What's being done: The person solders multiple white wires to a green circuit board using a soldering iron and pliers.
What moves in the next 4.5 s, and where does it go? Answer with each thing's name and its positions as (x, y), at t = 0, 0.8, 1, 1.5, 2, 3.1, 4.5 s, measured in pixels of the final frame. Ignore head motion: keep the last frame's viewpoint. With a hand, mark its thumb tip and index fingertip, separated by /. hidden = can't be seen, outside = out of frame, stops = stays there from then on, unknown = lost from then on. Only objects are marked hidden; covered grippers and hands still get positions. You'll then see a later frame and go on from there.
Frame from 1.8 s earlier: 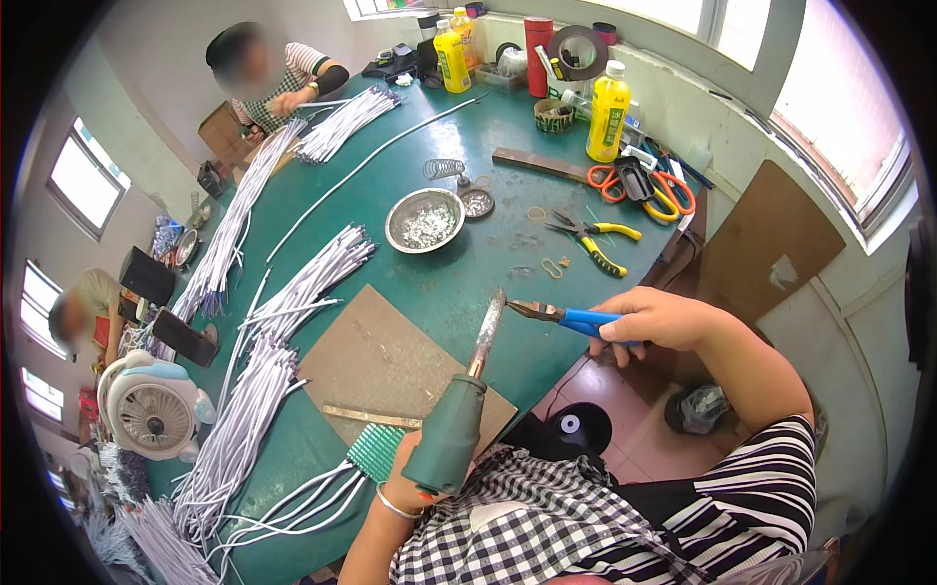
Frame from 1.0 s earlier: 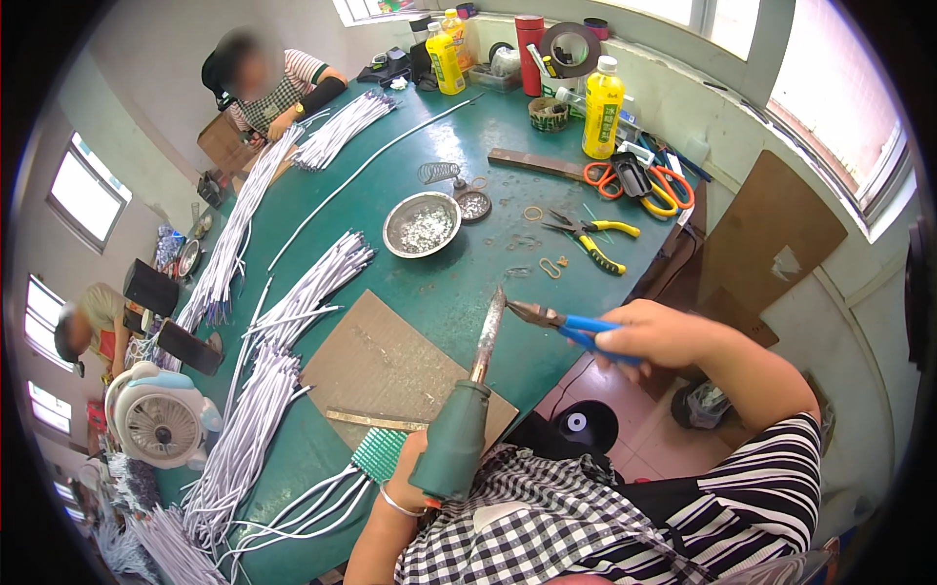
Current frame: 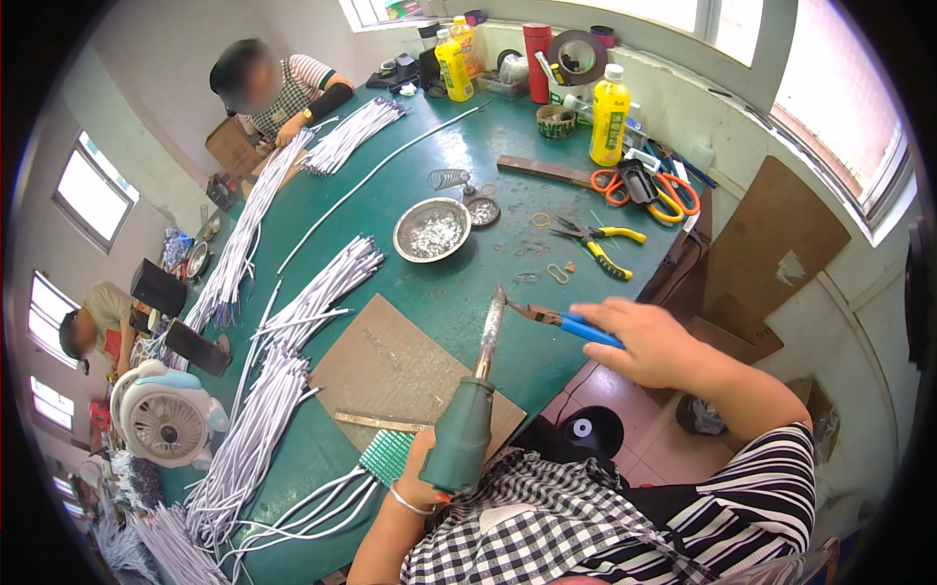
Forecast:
green soldering gun: (470, 408) (404, 389) (396, 399) (404, 415) (388, 407) (380, 428) (306, 404)
blue-handled pliers: (568, 323) (575, 306) (557, 335) (550, 339) (549, 347) (534, 359) (831, 229)
worn metal soldering tip: (501, 291) (482, 281) (488, 286) (501, 299) (506, 305) (484, 315) hidden
left hand: (481, 464)/(479, 448) (460, 462)/(452, 439) (442, 469)/(440, 445) (449, 480)/(444, 459) (427, 482)/(430, 461) (419, 459)/(413, 440) (391, 461)/(374, 432)
right hand: (588, 360)/(581, 309) (591, 349)/(568, 326) (589, 362)/(558, 368) (579, 363)/(549, 365) (577, 378)/(548, 367) (560, 400)/(533, 371) (829, 206)/(827, 219)

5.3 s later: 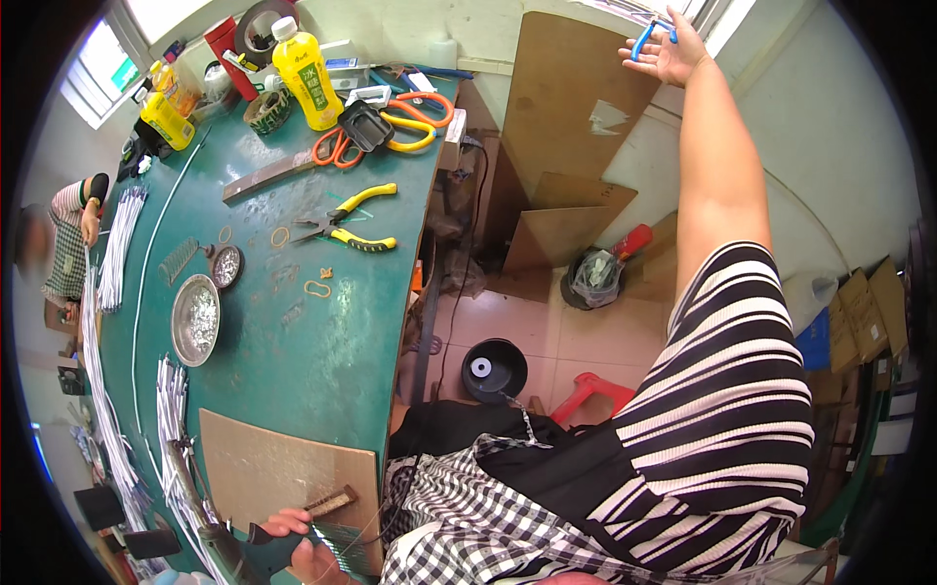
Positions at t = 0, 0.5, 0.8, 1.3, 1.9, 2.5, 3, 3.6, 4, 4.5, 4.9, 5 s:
green soldering gun: (221, 544) (221, 543) (220, 543) (224, 544) (231, 546) (229, 545) (231, 544) (241, 505) (239, 508) (239, 497) stops
blue-handled pliers: (654, 28) (643, 17) (623, 26) hidden hidden hidden (388, 280) (359, 463) (358, 461) (354, 438) stops
left hand: (307, 544)/(280, 528) (306, 543)/(279, 526) (307, 543)/(280, 527) (307, 544)/(280, 527) (311, 542)/(283, 526) (310, 541)/(285, 527) (308, 525)/(288, 523) (324, 496)/(305, 492) (319, 499)/(300, 496) (326, 501)/(309, 491) stops
right hand: (663, 6)/(636, 32) (672, 6)/(627, 14) (603, 2)/(606, 18) outside outside outside (436, 291)/(380, 254) (403, 479)/(338, 448) (402, 478)/(343, 446) (404, 455)/(343, 415) stops

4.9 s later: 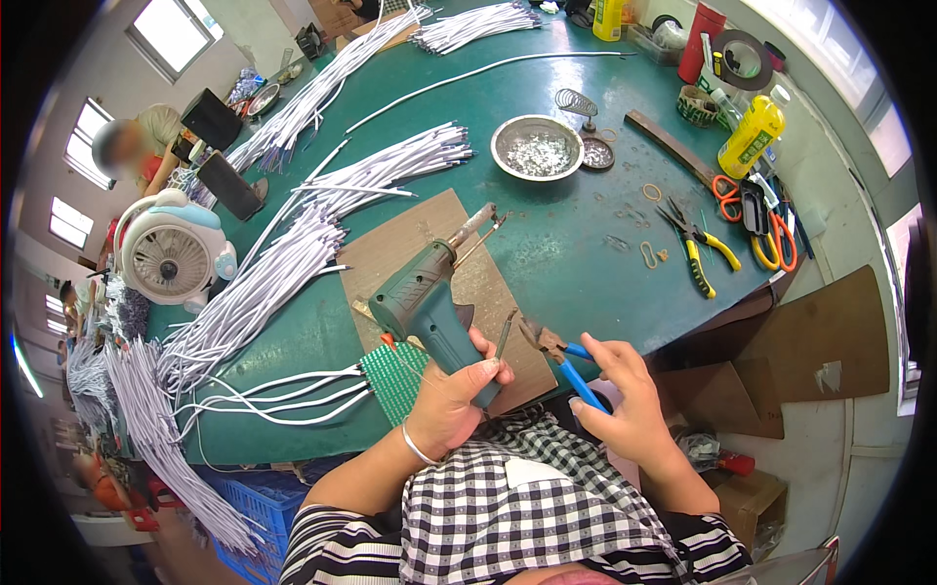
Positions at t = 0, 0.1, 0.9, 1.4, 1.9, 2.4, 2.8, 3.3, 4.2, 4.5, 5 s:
green soldering gun: (422, 273) (422, 274) (435, 275) (438, 281) (481, 301) (426, 338) (431, 347) (426, 360) (445, 379) (433, 351) (454, 338)
blue-handled pliers: (565, 360) (564, 359) (572, 351) (561, 370) (582, 381) (665, 323) (697, 324) (669, 328) (659, 366) (721, 376) (731, 329)
bent metal soldering tip: (505, 333) (504, 334) (503, 333) (507, 342) (527, 354) (626, 270) (656, 256) (623, 263) (606, 297) (582, 263) (662, 310)
left hand: (492, 368)/(482, 342) (492, 368)/(483, 342) (496, 367)/(489, 344) (504, 379)/(488, 348) (517, 382)/(503, 359) (474, 437)/(493, 407) (477, 435)/(495, 405) (479, 437)/(496, 405) (503, 433)/(509, 405) (492, 432)/(506, 399) (474, 428)/(502, 402)
right hand: (581, 407)/(586, 337) (577, 406)/(585, 338) (579, 398)/(585, 333) (574, 416)/(574, 350) (599, 422)/(584, 376) (691, 370)/(645, 352) (719, 382)/(671, 366) (690, 396)/(643, 362) (686, 421)/(640, 405) (739, 435)/(703, 381) (772, 367)/(768, 288)

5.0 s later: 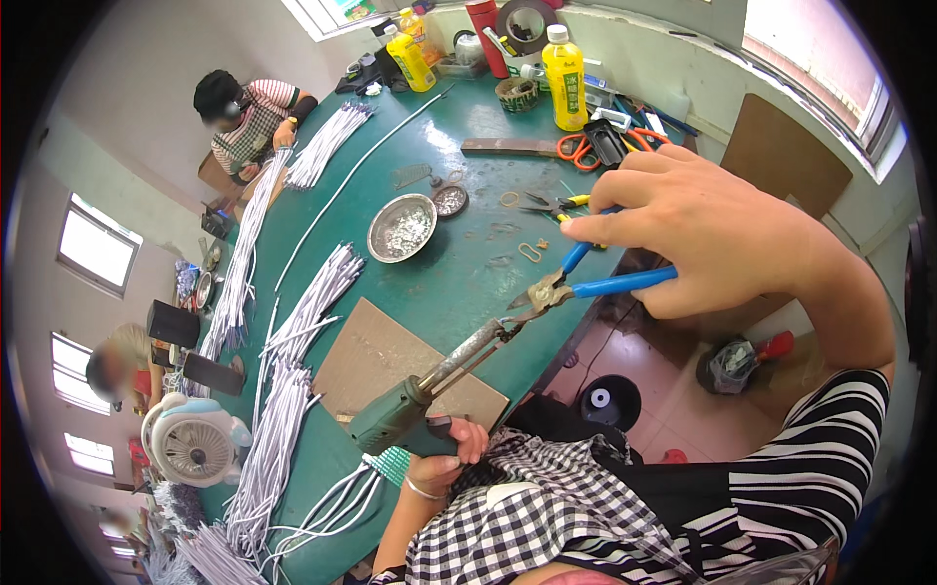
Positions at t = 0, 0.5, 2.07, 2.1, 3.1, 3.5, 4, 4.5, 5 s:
green soldering gun: (398, 408) (409, 412) (403, 397) (402, 398) (406, 402) (401, 400) (412, 409) stops
blue-handled pliers: (572, 279) (569, 288) (559, 261) (558, 261) (553, 270) (569, 229) (575, 277) stops
bent metal soldering tip: (517, 303) (522, 311) (506, 295) (505, 295) (506, 304) (498, 300) (520, 313) (525, 316) (528, 316)
left hand: (451, 465)/(462, 436) (464, 468)/(470, 432) (461, 467)/(468, 433) (460, 467)/(467, 433) (464, 468)/(470, 435) (460, 468)/(466, 434) (467, 474)/(475, 440) stops
right hand: (646, 278)/(585, 222) (639, 283)/(582, 243) (627, 252)/(565, 219) (628, 252)/(565, 219) (623, 263)/(561, 232) (643, 236)/(590, 181) (639, 270)/(581, 230) (643, 266)/(585, 233) (642, 271)/(589, 232)

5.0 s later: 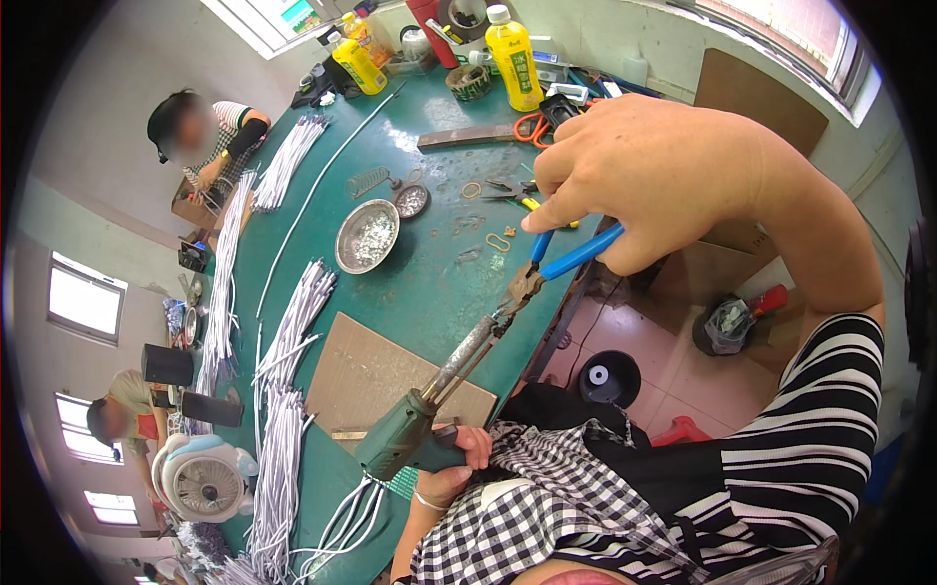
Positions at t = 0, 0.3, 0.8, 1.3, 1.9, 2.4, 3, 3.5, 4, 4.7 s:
blue-handled pliers: (543, 268) (546, 267) (551, 265) (552, 267) (553, 268) (541, 250) (533, 268) (524, 264) (527, 267) (538, 266)
bent metal soldering tip: (498, 312) (500, 311) (506, 310) (509, 311) (512, 312) (489, 304) (475, 306) (472, 304) (478, 304) (493, 306)
right hand: (611, 249)/(548, 215) (613, 244)/(551, 217) (614, 240)/(556, 215) (616, 240)/(558, 215) (615, 236)/(556, 213) (620, 235)/(551, 194) (609, 251)/(542, 216) (601, 254)/(532, 214) (602, 249)/(536, 220) (607, 246)/(543, 215)

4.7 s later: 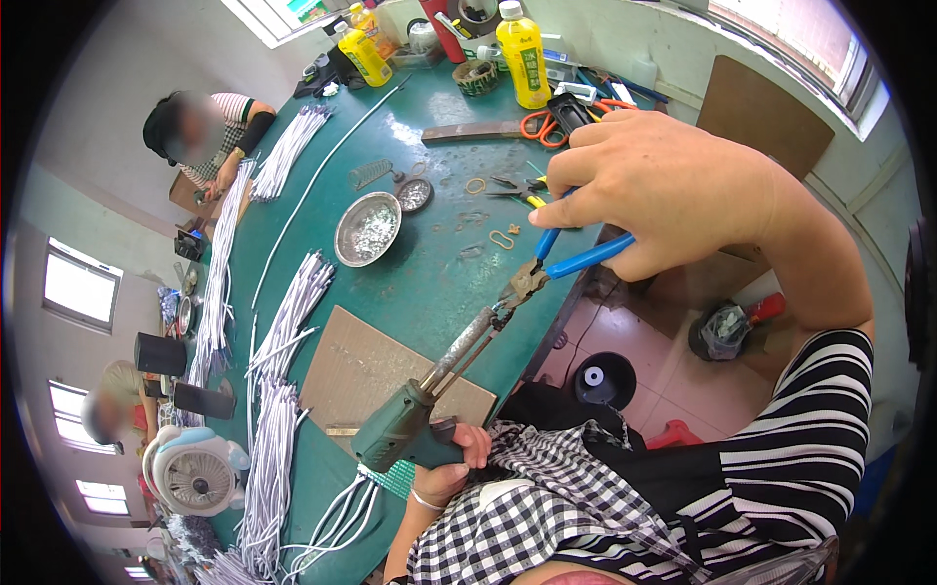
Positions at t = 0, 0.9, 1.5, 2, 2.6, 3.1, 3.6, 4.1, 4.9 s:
green soldering gun: (401, 412) (406, 413) (399, 412) (400, 415) (424, 414) (424, 421) (423, 420) (409, 416) (494, 394)
blue-handled pliers: (546, 265) (553, 255) (547, 288) (538, 295) (531, 292) (524, 289) (519, 288) (527, 287) (603, 216)
bent metal soldering tip: (498, 304) (505, 305) (481, 295) (477, 297) (473, 290) (463, 287) (456, 285) (465, 281) (479, 264)
left hand: (463, 475)/(467, 439) (469, 473)/(472, 437) (469, 473)/(468, 435) (469, 475)/(466, 437) (491, 465)/(479, 435) (496, 465)/(480, 438) (499, 463)/(481, 435) (483, 466)/(470, 438) (516, 448)/(500, 418)
right hand: (616, 247)/(552, 213) (624, 242)/(558, 199) (629, 288)/(579, 256) (616, 282)/(568, 263) (582, 287)/(554, 266) (577, 289)/(550, 267) (574, 286)/(537, 263) (586, 301)/(548, 257) (634, 255)/(599, 192)

